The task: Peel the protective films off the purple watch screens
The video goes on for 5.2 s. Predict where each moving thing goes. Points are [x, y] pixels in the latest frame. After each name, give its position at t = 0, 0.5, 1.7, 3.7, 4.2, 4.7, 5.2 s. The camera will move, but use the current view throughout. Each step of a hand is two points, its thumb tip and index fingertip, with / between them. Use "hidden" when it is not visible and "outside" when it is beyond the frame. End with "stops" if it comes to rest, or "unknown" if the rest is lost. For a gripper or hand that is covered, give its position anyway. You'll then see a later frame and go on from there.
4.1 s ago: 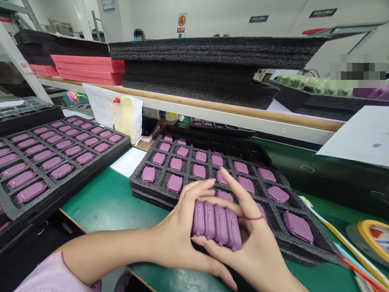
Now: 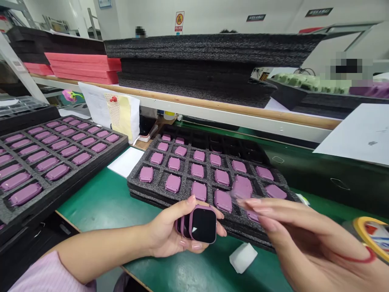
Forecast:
purple smartwatch body: [204, 225] [203, 224] [247, 188] stops
purple smartwatch body: [188, 224] [190, 225] [200, 232] [204, 231] [207, 231] [211, 230] [254, 186]
purple smartwatch body: [180, 224] [182, 226] [185, 224] [185, 230] [187, 229] [186, 227] [194, 225]
clear protective film: [241, 197] [205, 221] hidden hidden hidden hidden hidden
left hand: [195, 193]/[220, 218] [197, 197]/[212, 218] [211, 205]/[215, 232] [199, 199]/[216, 222] [199, 200]/[216, 223] [198, 197]/[207, 218] [219, 215]/[215, 226]
right hand: [255, 212]/[255, 211] [212, 254]/[197, 243] [240, 192]/[244, 180] unknown

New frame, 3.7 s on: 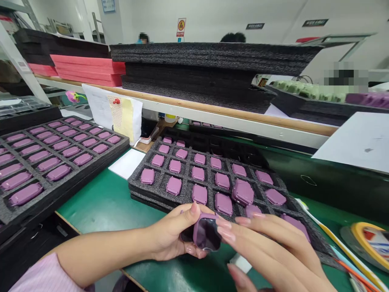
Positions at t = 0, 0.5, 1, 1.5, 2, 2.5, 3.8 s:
purple smartwatch body: [207, 234] [210, 234] [213, 233] [255, 190] [248, 190] stops
purple smartwatch body: [187, 232] [189, 232] [188, 230] [196, 228] [199, 231] [207, 225] [208, 228]
left hand: [201, 202]/[218, 225] [202, 203]/[217, 226] [201, 199]/[208, 220] [221, 218]/[216, 229] [200, 194]/[212, 243] [203, 197]/[217, 230] [203, 202]/[219, 223]

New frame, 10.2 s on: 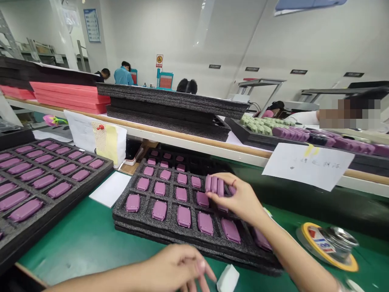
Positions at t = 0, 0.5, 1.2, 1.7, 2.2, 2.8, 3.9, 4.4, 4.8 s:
bunch of three purple smartwatches: [215, 186] [196, 244] [195, 249] [190, 253] [190, 259] [194, 248] [187, 248] [199, 284] [199, 282]
folded white wipe: [228, 279] [228, 279] [228, 279] [228, 279] [228, 279] hidden hidden [227, 287] [351, 245]
left hand: [206, 260]/[210, 277] [184, 227]/[204, 232] [199, 248]/[203, 246] [210, 282]/[203, 241] [210, 274]/[209, 252] outside/[203, 243] [207, 267]/[200, 243] outside/[212, 275] outside/[209, 277]
right hand: [208, 190]/[209, 178] [181, 254]/[184, 221] [179, 258]/[182, 227] [215, 236]/[192, 208] [191, 261]/[182, 208] [183, 268]/[189, 218] [179, 258]/[194, 209] [235, 290]/[221, 283] [348, 250]/[354, 256]

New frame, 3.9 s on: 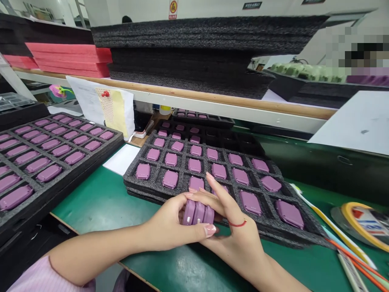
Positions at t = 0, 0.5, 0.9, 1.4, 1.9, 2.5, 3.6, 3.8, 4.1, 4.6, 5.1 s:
bunch of three purple smartwatches: [198, 215] [209, 246] [209, 243] [211, 241] [209, 242] [215, 246] [214, 245] [212, 242] stops
folded white wipe: hidden [239, 252] outside outside [227, 247] [241, 238] [225, 247] [223, 245] [222, 244] [273, 252] [266, 252]
left hand: [219, 233]/[213, 211] [233, 286]/[223, 240] [230, 273]/[219, 241] [232, 274]/[213, 234] [232, 273]/[213, 237] [237, 282]/[217, 242] [243, 277]/[218, 243] [242, 274]/[218, 241] [245, 275]/[218, 241] [240, 277]/[217, 234] [240, 285]/[218, 228]
right hand: [189, 223]/[209, 176] [247, 255]/[232, 247] outside [380, 198]/outside [226, 246]/[221, 247] [236, 242]/[231, 241] [229, 250]/[218, 248] [228, 248]/[218, 248] [228, 248]/[218, 248] [260, 247]/[253, 242] [242, 263]/[238, 230]

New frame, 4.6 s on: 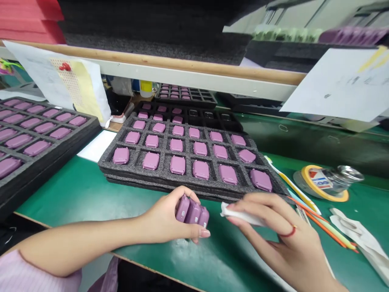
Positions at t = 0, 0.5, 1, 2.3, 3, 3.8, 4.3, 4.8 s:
bunch of three purple smartwatches: [192, 213] [189, 213] [184, 211] [187, 214] [184, 213] [191, 219] [197, 223] [189, 221]
left hand: [213, 241]/[195, 207] [211, 248]/[195, 202] [202, 209]/[197, 204] [202, 225]/[203, 205] [201, 230]/[200, 214] [199, 224]/[197, 229] [206, 229]/[208, 231] [204, 248]/[206, 203]
right hand: [232, 212]/[225, 209] [216, 228]/[213, 200] [172, 213]/[176, 166] [174, 217]/[181, 166] [171, 221]/[177, 174] [174, 225]/[180, 175] [176, 227]/[187, 170] [202, 232]/[204, 159]

